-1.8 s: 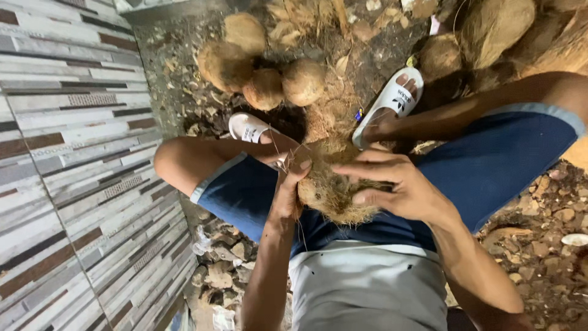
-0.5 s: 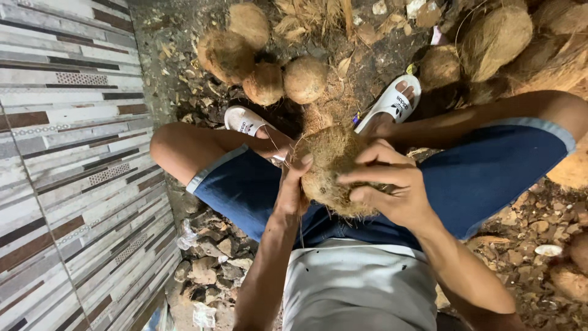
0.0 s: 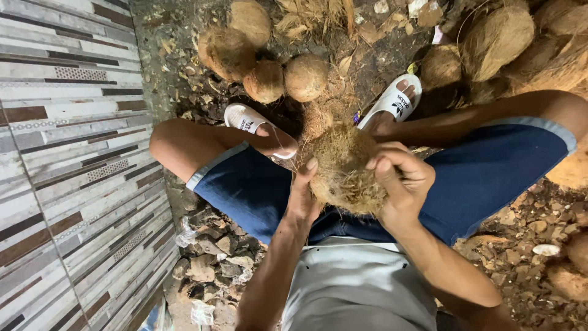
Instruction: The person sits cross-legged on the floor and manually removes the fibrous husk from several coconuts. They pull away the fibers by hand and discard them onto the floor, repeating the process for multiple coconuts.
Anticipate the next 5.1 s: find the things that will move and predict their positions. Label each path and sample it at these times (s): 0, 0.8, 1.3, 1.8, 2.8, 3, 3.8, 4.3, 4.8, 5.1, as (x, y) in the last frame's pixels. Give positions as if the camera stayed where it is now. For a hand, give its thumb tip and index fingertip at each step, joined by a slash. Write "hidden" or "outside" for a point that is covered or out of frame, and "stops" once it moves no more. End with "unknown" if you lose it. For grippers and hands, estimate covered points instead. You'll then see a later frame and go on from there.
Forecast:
hairy brown coconut: (347, 171) (341, 178) (335, 173) (346, 177) (343, 175) (344, 175) (354, 191) (334, 180) (340, 177) (339, 174)
left hand: (319, 157)/(321, 141) (310, 158)/(327, 144) (319, 160)/(316, 139) (313, 165)/(317, 140) (306, 156)/(319, 140) (310, 159)/(316, 140) (326, 187)/(344, 146) (307, 164)/(312, 134) (306, 168)/(313, 143) (305, 161)/(313, 139)
right hand: (380, 162)/(369, 173) (360, 201)/(349, 194) (361, 176)/(351, 191) (386, 171)/(372, 186) (394, 162)/(376, 178) (391, 163)/(379, 179) (423, 126)/(407, 156) (375, 216)/(343, 185) (374, 165)/(363, 175) (393, 157)/(376, 167)

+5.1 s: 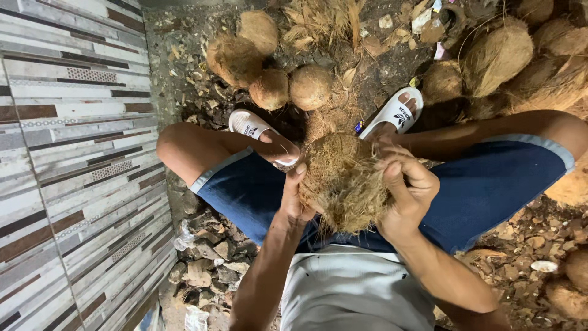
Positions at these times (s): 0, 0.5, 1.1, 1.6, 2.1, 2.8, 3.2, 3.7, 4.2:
left hand: (309, 168)/(317, 147) (297, 165)/(317, 153) (311, 167)/(320, 152) (309, 167)/(321, 152) (317, 178)/(331, 158) (300, 162)/(303, 141) (303, 171)/(322, 154) (305, 170)/(323, 153) (304, 181)/(314, 153)
right hand: (397, 166)/(380, 175) (352, 176)/(338, 180) (405, 165)/(382, 180) (364, 212)/(339, 190) (379, 183)/(375, 174) (348, 195)/(349, 172) (355, 180)/(355, 182) (410, 146)/(390, 162) (379, 162)/(369, 165)

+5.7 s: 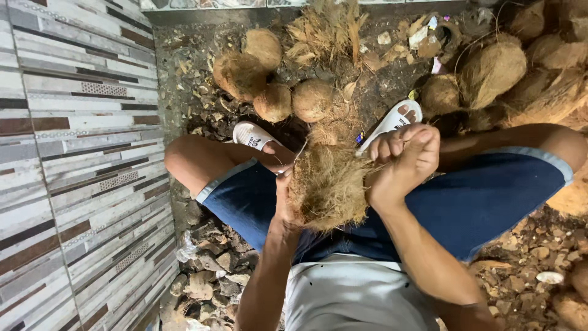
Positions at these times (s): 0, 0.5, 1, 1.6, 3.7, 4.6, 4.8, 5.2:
hairy brown coconut: (328, 187) (346, 184) (317, 184) (301, 141) (316, 168) (348, 189) (345, 189) (337, 191)
small wad of husk fibers: (379, 165) hidden hidden (382, 97) hidden hidden hidden hidden
left hand: (299, 170)/(310, 169) (309, 168)/(323, 160) (293, 168)/(308, 151) (261, 123)/(289, 124) (279, 156)/(287, 147) (316, 173)/(326, 154) (315, 178)/(326, 156) (313, 181)/(322, 158)
right hand: (431, 137)/(409, 142) (442, 76)/(422, 85) unknown

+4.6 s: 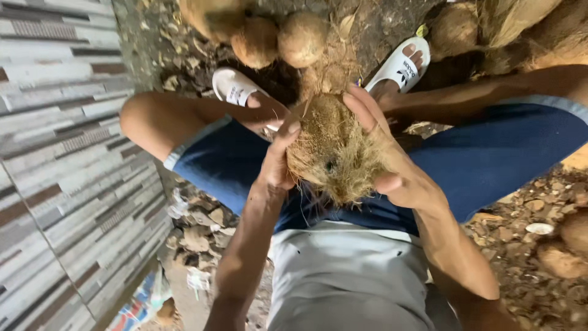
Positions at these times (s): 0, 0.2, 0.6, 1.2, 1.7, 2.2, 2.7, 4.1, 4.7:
hairy brown coconut: (335, 150) (333, 150) (324, 152) (329, 146) (322, 151) (330, 162) (333, 163) (323, 163) (322, 162)
long strip of husk fibers: hidden hidden hidden hidden hidden hidden (366, 172) hidden (378, 135)
left hand: (299, 130)/(314, 106) (298, 137)/(313, 109) (297, 140)/(309, 111) (301, 125)/(300, 106) (296, 123)/(300, 107) (306, 133)/(312, 114) (299, 133)/(311, 118) (283, 136)/(305, 126) (285, 128)/(311, 114)
right hand: (397, 185)/(346, 102) (377, 192)/(353, 115) (339, 179)/(332, 141) (378, 120)/(360, 141) (349, 167)/(332, 155) (370, 150)/(350, 172) (400, 139)/(381, 156) (365, 133)/(338, 169) (421, 81)/(409, 116)

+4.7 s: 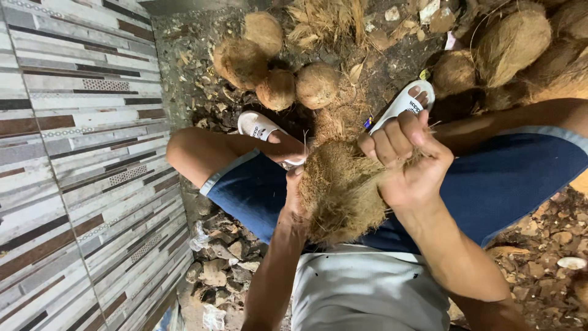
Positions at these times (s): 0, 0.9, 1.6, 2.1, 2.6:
hairy brown coconut: (342, 190) (338, 187) (331, 180) (328, 186) (326, 179)
long strip of husk fibers: (390, 165) (412, 132) (394, 110) (404, 108) (408, 87)
left hand: (307, 161)/(329, 149) (297, 163)/(316, 162) (290, 182)/(304, 180) (280, 184)/(293, 183) (294, 176)/(306, 177)
right hand: (424, 121)/(416, 149) (431, 116)/(416, 145) (401, 123)/(377, 147) (399, 131)/(370, 125) (415, 105)/(401, 132)

